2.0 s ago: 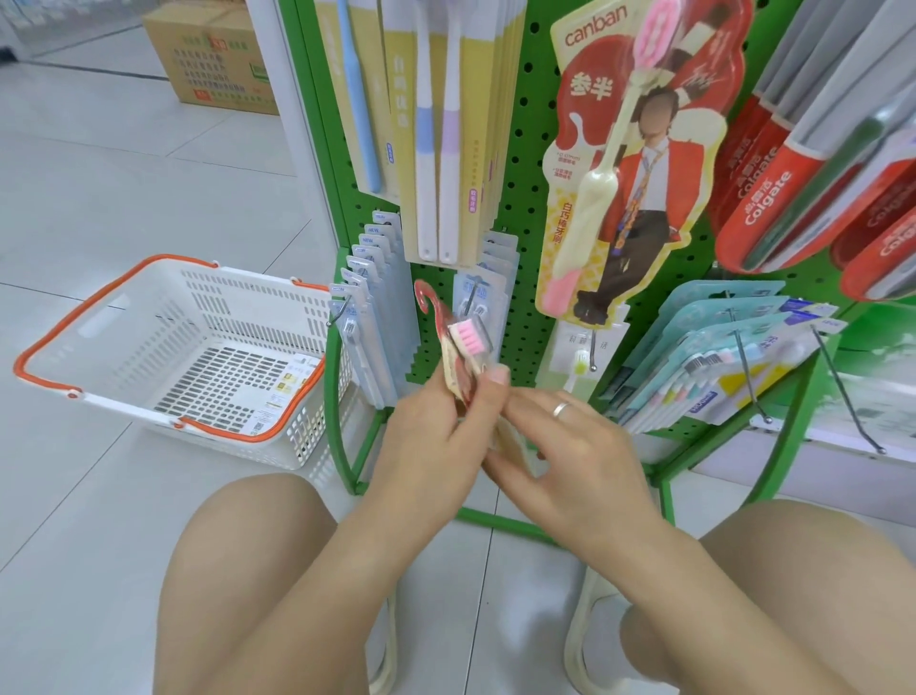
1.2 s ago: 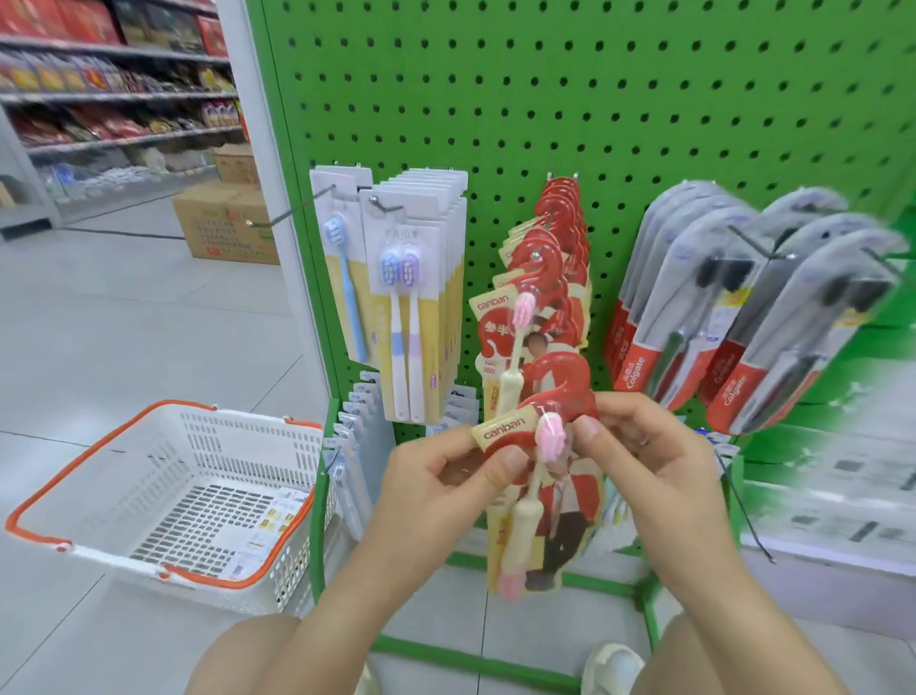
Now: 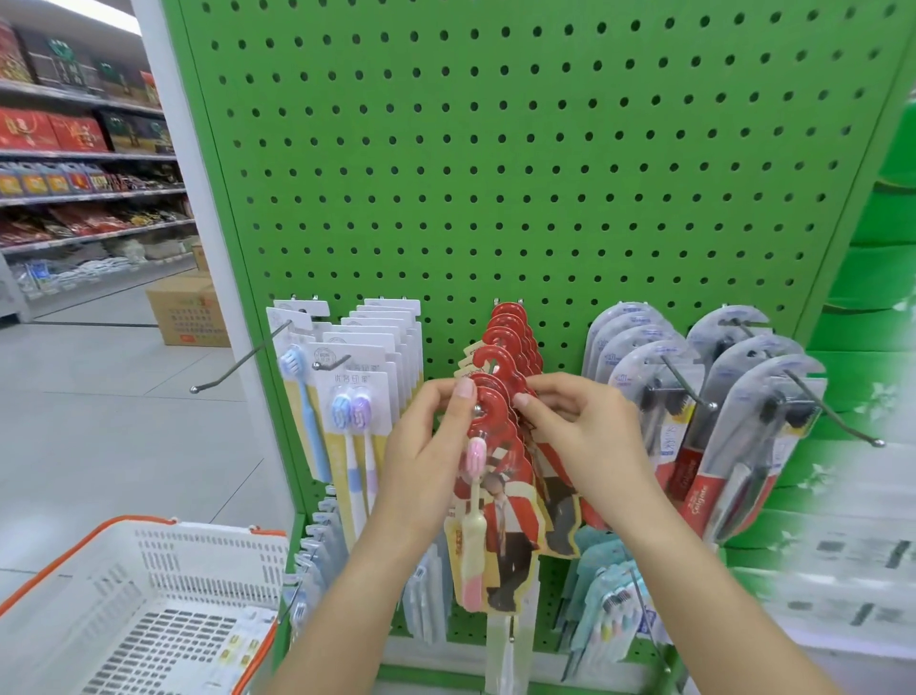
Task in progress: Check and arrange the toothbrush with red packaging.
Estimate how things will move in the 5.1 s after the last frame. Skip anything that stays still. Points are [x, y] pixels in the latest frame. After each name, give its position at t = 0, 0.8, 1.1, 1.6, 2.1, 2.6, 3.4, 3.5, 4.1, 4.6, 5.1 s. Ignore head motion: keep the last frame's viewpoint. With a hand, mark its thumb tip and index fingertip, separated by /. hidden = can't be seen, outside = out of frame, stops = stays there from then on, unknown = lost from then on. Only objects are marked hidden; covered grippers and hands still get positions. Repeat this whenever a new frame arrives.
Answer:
red Canban toothbrush pack: hidden [522, 401] [520, 396] [594, 478] outside outside outside outside outside outside [404, 659]
left hand: [474, 375]/[492, 394] [469, 389]/[490, 404] [468, 392]/[489, 403] [463, 415]/[467, 394] [430, 580]/[451, 581] [430, 668]/outside outside/[447, 678] outside outside outside outside/[409, 666]
right hand: [515, 394]/[514, 378] [512, 353]/[513, 325] [518, 351]/[518, 340] [604, 399]/[599, 386] [520, 581]/[515, 572] [458, 671]/[460, 658] [507, 655]/[493, 644] [510, 652]/[492, 643] [480, 685]/[482, 668] [497, 660]/[511, 648] outside

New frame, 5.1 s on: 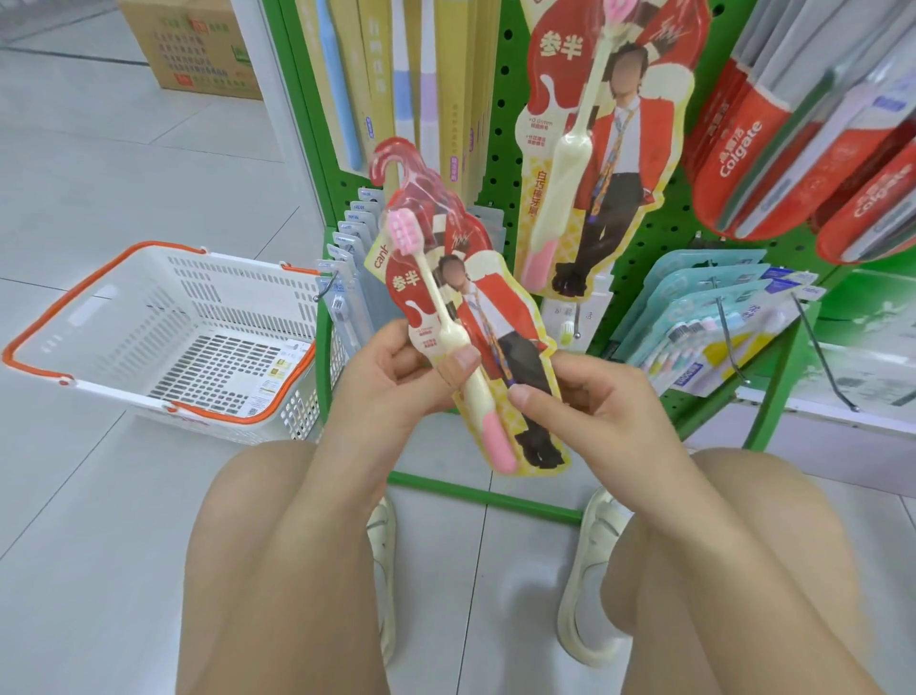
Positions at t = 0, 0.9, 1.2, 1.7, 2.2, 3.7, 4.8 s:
red Canban toothbrush pack: [465, 315] [444, 334] [453, 339] [525, 370] [526, 370] [545, 388] outside
left hand: [483, 357]/[467, 331] [518, 374]/[503, 351] [484, 396]/[492, 352] [509, 404]/[505, 368] [523, 410]/[507, 372] [507, 357]/[481, 291] outside
right hand: [505, 393]/[521, 415] [486, 413]/[476, 363] [531, 354]/[527, 322] [548, 357]/[533, 337] [540, 378]/[533, 350] [543, 354]/[551, 387] outside

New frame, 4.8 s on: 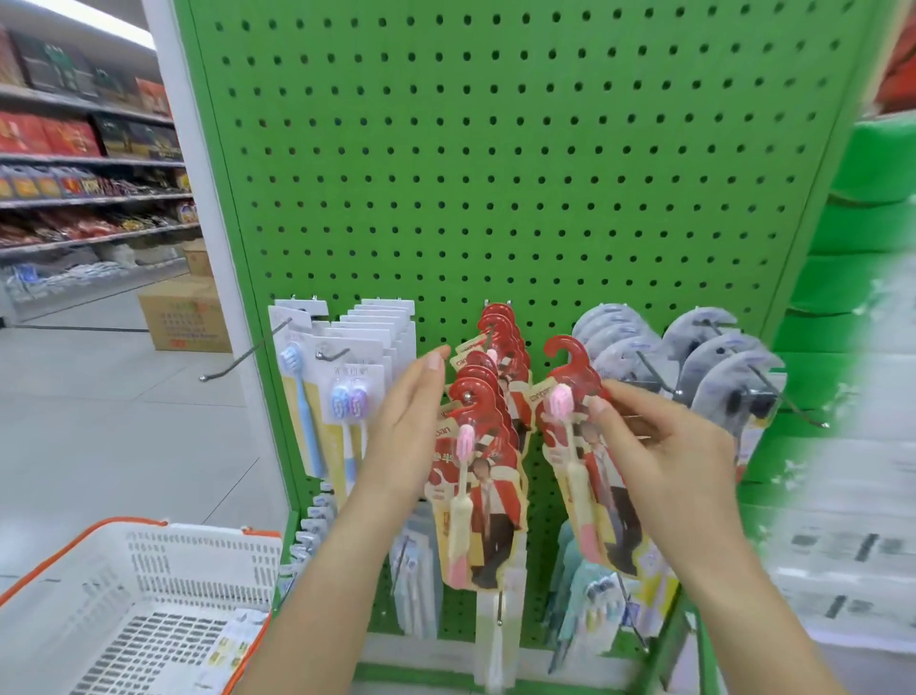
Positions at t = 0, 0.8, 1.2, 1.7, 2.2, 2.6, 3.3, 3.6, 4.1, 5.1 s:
red Canban toothbrush pack: [590, 456] [520, 420] hidden hidden hidden hidden hidden hidden hidden hidden
red Canban toothbrush pack: hidden hidden hidden [511, 371] [531, 397] [588, 474] outside outside outside [574, 671]
left hand: [437, 350]/[458, 333] [444, 350]/[475, 359] [453, 332]/[487, 327] [453, 326]/[487, 319] [457, 329]/[465, 310] [443, 345]/[454, 319] [545, 686]/[534, 675] [537, 673]/[535, 685] outside outside
right hand: [593, 403]/[577, 384] [505, 387]/[499, 370] [511, 384]/[499, 366] [501, 317]/[499, 310] [528, 324]/[531, 329] [604, 368]/[595, 365] [562, 607]/[553, 606] [547, 619]/[540, 621] [615, 604]/[592, 625] [611, 603]/[609, 593]

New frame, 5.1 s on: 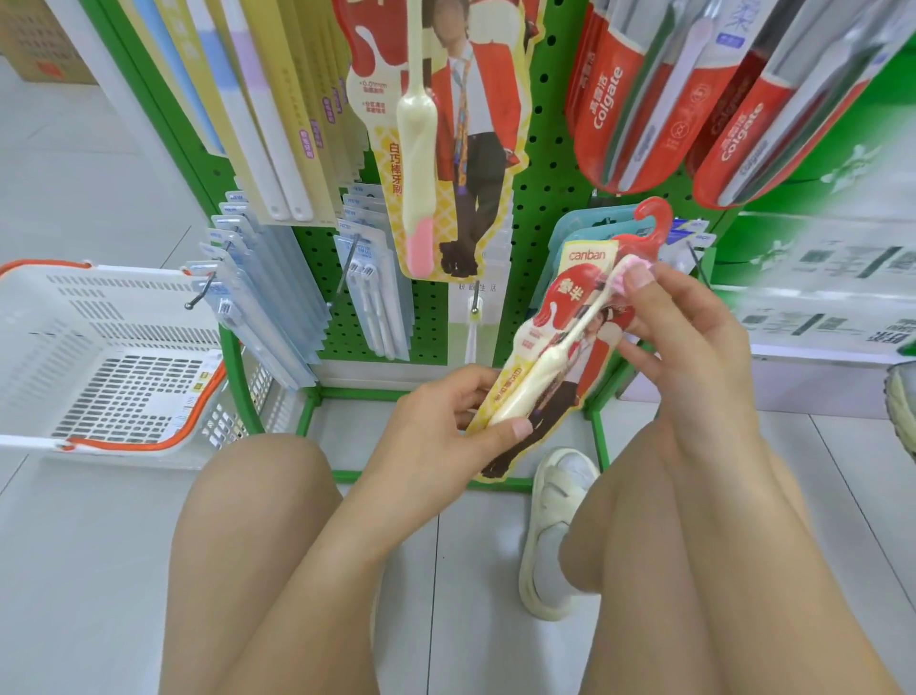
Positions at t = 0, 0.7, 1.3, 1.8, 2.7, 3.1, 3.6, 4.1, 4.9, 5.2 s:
red Canban toothbrush pack: [565, 348] [578, 339] [552, 312] [548, 352] [547, 324] [616, 326] [690, 50] outside outside hidden
left hand: [529, 427]/[524, 394] [525, 383]/[516, 338] [500, 372]/[526, 361] [459, 335]/[528, 364] [507, 374]/[514, 341] [591, 423]/[590, 347] outside outside outside outside
right hand: [629, 268]/[625, 262] [564, 330]/[557, 347] [634, 255]/[584, 267] [600, 313]/[595, 300] [603, 298]/[605, 275] [635, 284]/[615, 292] outside outside outside outside

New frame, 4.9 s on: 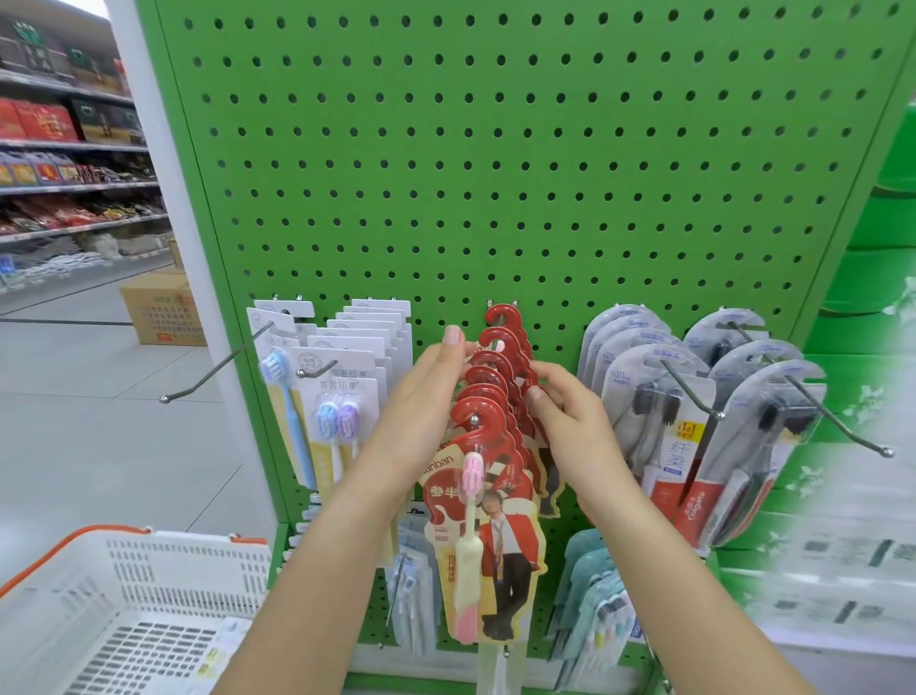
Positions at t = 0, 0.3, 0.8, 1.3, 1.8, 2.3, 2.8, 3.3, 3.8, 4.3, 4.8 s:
red Canban toothbrush pack: [512, 344] [512, 344] [519, 370] [522, 374] [570, 427] outside outside outside outside outside [619, 692]
left hand: [462, 323]/[490, 339] [463, 326]/[494, 343] [457, 324]/[492, 338] [458, 327]/[490, 337] [452, 349]/[454, 330] [461, 530]/[500, 511] outside outside outside outside outside
right hand: [531, 384]/[509, 363] [527, 379]/[505, 366] [514, 317]/[514, 303] [517, 312]/[522, 313] [581, 314]/[576, 276] [654, 508]/[645, 507] [582, 636]/[578, 653] [588, 645]/[589, 674] [651, 620]/[624, 624] [615, 637]/[606, 620] [649, 635]/[624, 627]

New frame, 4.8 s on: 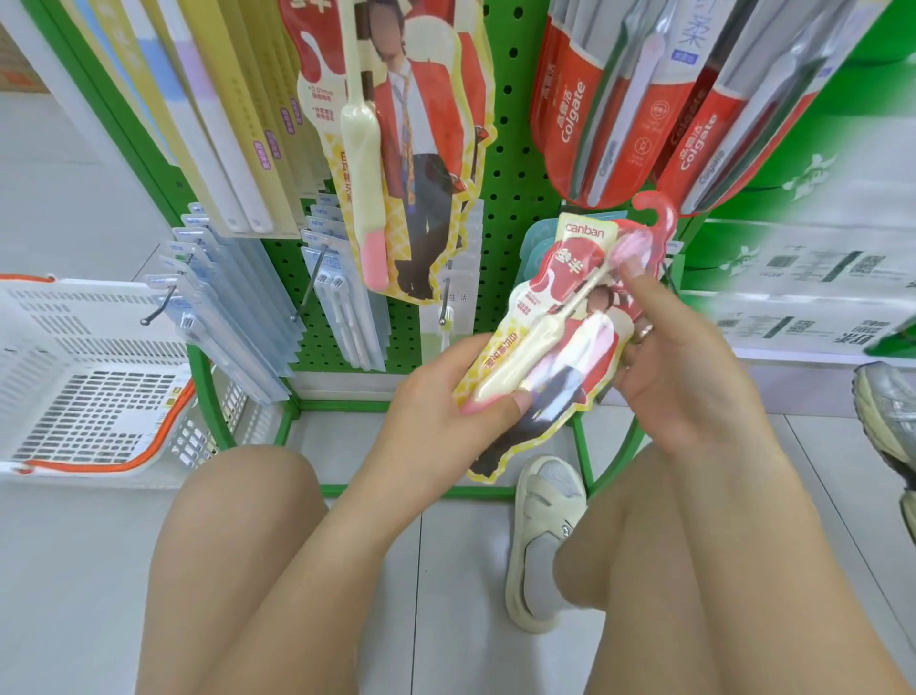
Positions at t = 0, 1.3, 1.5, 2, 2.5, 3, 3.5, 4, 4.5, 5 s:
red Canban toothbrush pack: [565, 337] [572, 320] [574, 334] [544, 341] [532, 347] [552, 314] [556, 347] [598, 235] outside outside
left hand: [523, 392]/[528, 348] [486, 351]/[527, 369] [471, 329]/[514, 347] [494, 366]/[511, 356] [491, 354]/[478, 310] [513, 393]/[516, 327] [528, 410]/[535, 373] [474, 260]/[491, 293] outside outside
right hand: [613, 269]/[582, 273] [619, 280]/[601, 272] [607, 293]/[588, 284] [590, 289]/[585, 304] [579, 293]/[574, 314] [574, 284]/[564, 303] [607, 284]/[598, 272] [665, 120]/[661, 58] outside outside

